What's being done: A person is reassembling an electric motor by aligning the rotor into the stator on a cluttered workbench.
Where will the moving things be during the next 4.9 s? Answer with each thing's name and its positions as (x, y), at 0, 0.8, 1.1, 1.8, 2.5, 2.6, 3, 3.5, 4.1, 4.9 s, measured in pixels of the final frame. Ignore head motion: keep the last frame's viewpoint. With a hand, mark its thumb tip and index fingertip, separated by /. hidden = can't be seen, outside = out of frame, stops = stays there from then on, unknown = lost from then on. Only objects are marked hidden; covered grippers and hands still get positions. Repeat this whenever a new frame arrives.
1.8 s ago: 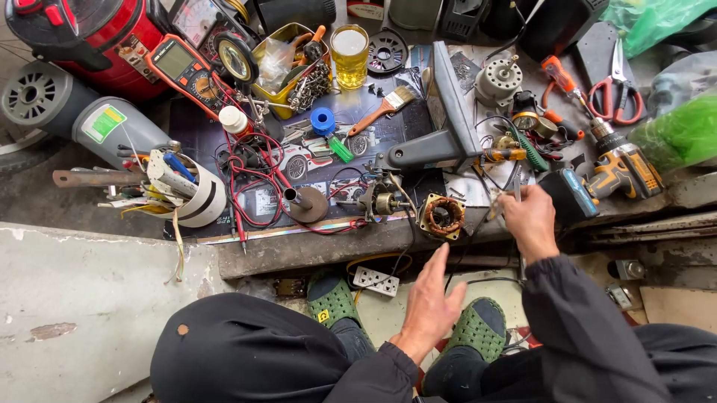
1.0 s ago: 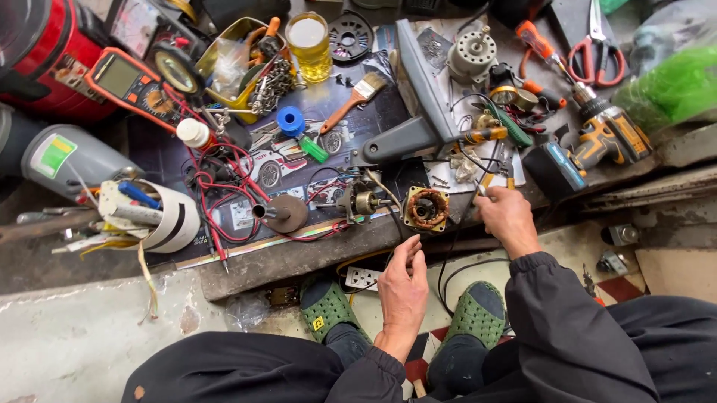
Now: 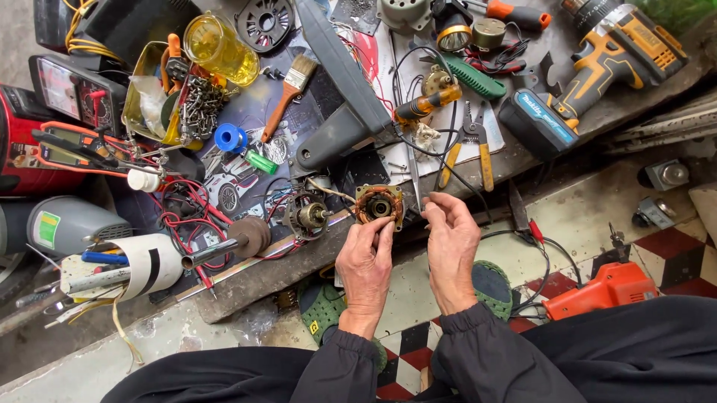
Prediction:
metal rotor with long shaft: (313, 216) (313, 216) (313, 216) (313, 216) (310, 216) (308, 217) (306, 217) (306, 215) (306, 212) (327, 206)
stator with copper windings: (380, 206) (381, 206) (379, 207) (365, 214) (350, 222) stops
left hand: (392, 224)/(390, 219) (368, 222)/(356, 217) (365, 219)/(357, 216) (296, 262)/(317, 254) (265, 248)/(298, 234) (262, 248)/(295, 234) (260, 244)/(290, 238) (259, 241)/(292, 232) (263, 236)/(290, 227) (261, 242)/(289, 229)
right hand: (428, 207)/(430, 195) (418, 209)/(420, 198) (417, 210)/(420, 199) (306, 246)/(308, 203) (291, 235)/(307, 205) (284, 230)/(311, 205) (301, 241)/(292, 206) (299, 239)/(298, 202) (289, 229)/(304, 198) (311, 207)/(320, 208)

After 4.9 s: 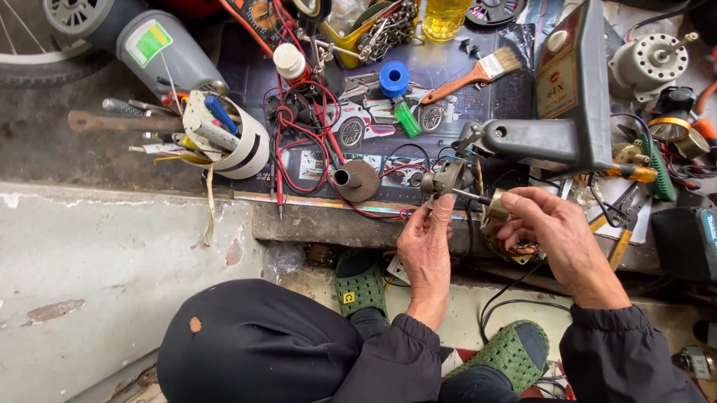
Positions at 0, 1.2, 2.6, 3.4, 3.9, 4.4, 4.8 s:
metal rotor with long shaft: (500, 204) (532, 213) (405, 243) stops
grey metal motor end housing: (447, 182) (429, 185) stops
left hand: (444, 203)/(445, 202) (423, 195)/(431, 201) (413, 240)/(416, 241) stops
right hand: (506, 199)/(497, 202) (539, 223)/(547, 197) (428, 193)/(433, 185) (430, 185)/(428, 187) (434, 188)/(427, 193) (432, 187)/(426, 195) (439, 189)/(432, 195)

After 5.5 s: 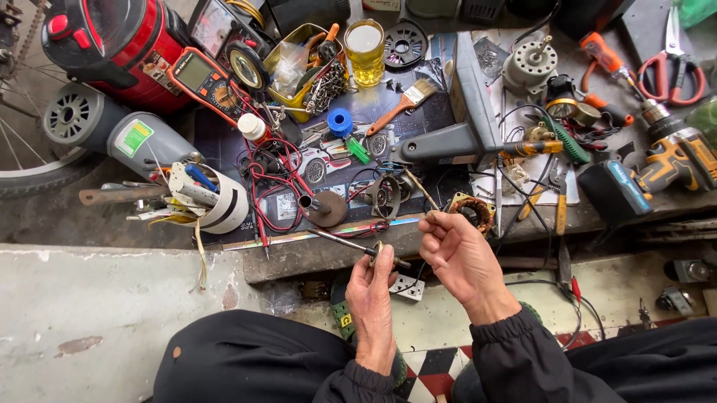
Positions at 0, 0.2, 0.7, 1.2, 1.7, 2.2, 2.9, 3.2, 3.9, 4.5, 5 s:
metal rotor with long shaft: (380, 254) (384, 258) (384, 262) (388, 263) (390, 262) (393, 262) (405, 259) (408, 256) (402, 256) (405, 259) (407, 260)
crumpled white rag: (515, 176) (515, 176) (515, 176) (515, 176) (515, 176) (515, 176) (515, 176) (515, 176) (512, 183) (530, 173) (512, 190)
left hand: (385, 251)/(384, 257) (390, 255)/(388, 260) (391, 260)/(387, 261) (394, 261)/(391, 259) (397, 259)/(393, 262) (399, 259)/(393, 258) (411, 252)/(396, 256) (415, 249)/(409, 252) (408, 250)/(399, 253) (413, 252)/(398, 256) (416, 255)/(402, 258)
right hand: (437, 215)/(436, 218) (448, 218)/(449, 223) (453, 224)/(453, 229) (473, 211)/(464, 214) (468, 213)/(463, 210) (468, 214)/(465, 207) (526, 168)/(529, 169) (510, 177)/(511, 180) (520, 176)/(521, 184) (534, 174)/(536, 170) (522, 170)/(520, 167)

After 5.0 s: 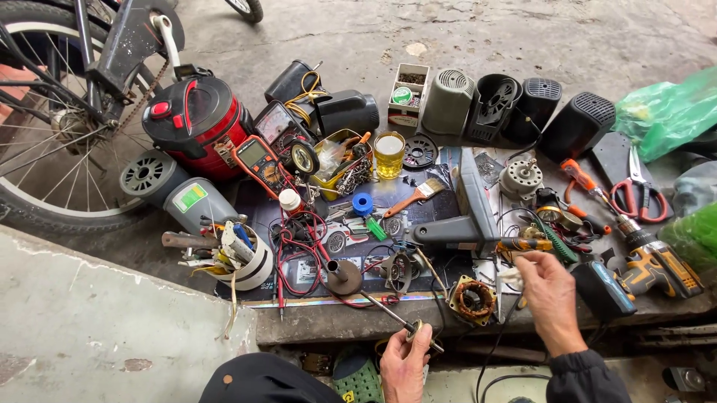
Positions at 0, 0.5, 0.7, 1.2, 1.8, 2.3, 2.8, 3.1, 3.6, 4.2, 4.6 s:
metal rotor with long shaft: (417, 331) (397, 332) (383, 332) (387, 335) (386, 332) (382, 332) (366, 334) (367, 327) (368, 328) (430, 335) (450, 348)
crumpled white rag: (510, 275) (402, 298) (381, 299) (387, 309) (385, 313) (380, 320) (356, 320) (358, 306) (365, 305) (457, 320) (506, 337)
left hand: (426, 326)/(411, 330) (407, 329)/(403, 328) (389, 330)/(393, 332) (393, 332)/(395, 337) (391, 332)/(395, 335) (389, 331)/(391, 327) (374, 330)/(370, 328) (376, 322)/(373, 323) (370, 324)/(376, 330) (446, 343)/(439, 332) (465, 350)/(446, 338)
right hand: (518, 259)/(516, 256) (414, 293)/(416, 292) (404, 298)/(402, 290) (415, 305)/(415, 302) (408, 312)/(404, 308) (402, 323)/(399, 325) (357, 266)/(359, 269) (349, 263)/(348, 268) (373, 255)/(375, 274) (462, 323)/(455, 326) (504, 331)/(513, 330)

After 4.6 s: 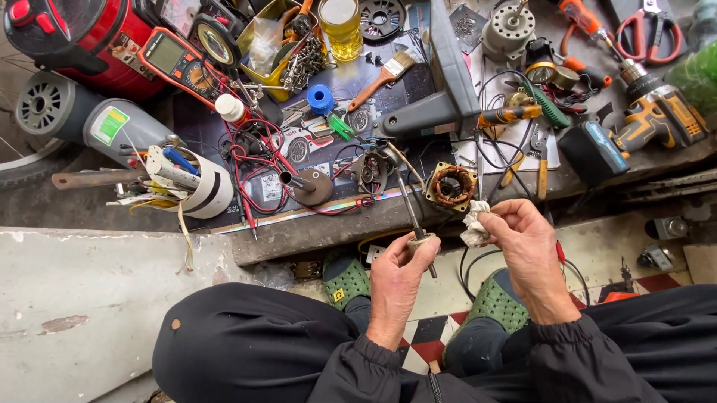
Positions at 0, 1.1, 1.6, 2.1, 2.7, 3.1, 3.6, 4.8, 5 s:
metal rotor with long shaft: (421, 242) (415, 248) (406, 239) stops
crumpled white rag: (476, 224) (470, 216) (478, 210) (481, 209) (482, 210) (474, 212) (476, 220) (457, 236) (453, 239)
left hand: (435, 243)/(418, 232) (432, 246)/(413, 242) (410, 231)/(405, 235) (407, 235)/(404, 232) (403, 248)/(406, 219) (405, 255)/(407, 219) (404, 251)/(404, 219) (412, 248)/(402, 219) (413, 248)/(402, 218)
right hand: (480, 215)/(490, 212) (475, 210)/(481, 217) (486, 204)/(495, 208) (491, 207)/(498, 205) (491, 213)/(496, 202) (483, 209)/(485, 207) (481, 212)/(494, 205) (438, 229)/(449, 220) (433, 232)/(444, 222)

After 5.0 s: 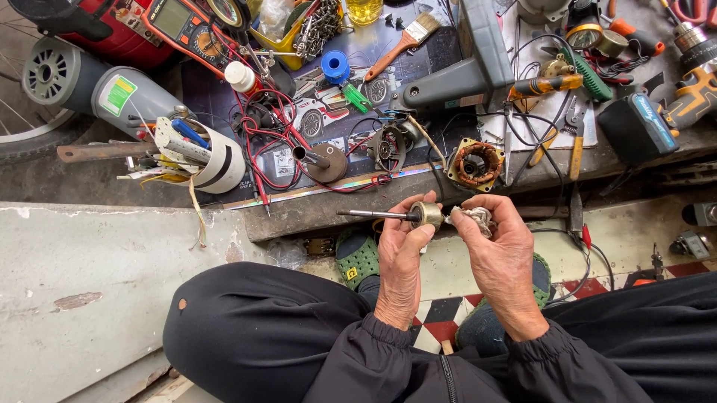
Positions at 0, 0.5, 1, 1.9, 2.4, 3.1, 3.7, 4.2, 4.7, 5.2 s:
metal rotor with long shaft: (426, 216) (427, 216) (424, 214) (443, 219) (434, 221) (444, 229) (450, 227) (472, 161) (447, 142) (446, 129)
crumpled white rag: (477, 221) (475, 221) (510, 217) hidden hidden (535, 109) stops
left hand: (433, 229)/(422, 196) (436, 229)/(422, 197) (426, 225)/(420, 198) (449, 222)/(439, 218) (459, 226)/(427, 211) (398, 197)/(401, 195) (388, 195)/(391, 192) (372, 179)/(369, 183) (395, 164)/(369, 158) (390, 161)/(377, 152)
right hand: (455, 212)/(467, 202) (454, 215)/(461, 207) (493, 210)/(501, 203) (444, 244)/(452, 204) (438, 243)/(444, 203) (438, 248)/(448, 217) (443, 247)/(449, 213) (461, 175)/(484, 146) (438, 148)/(453, 132) (446, 142)/(451, 111)

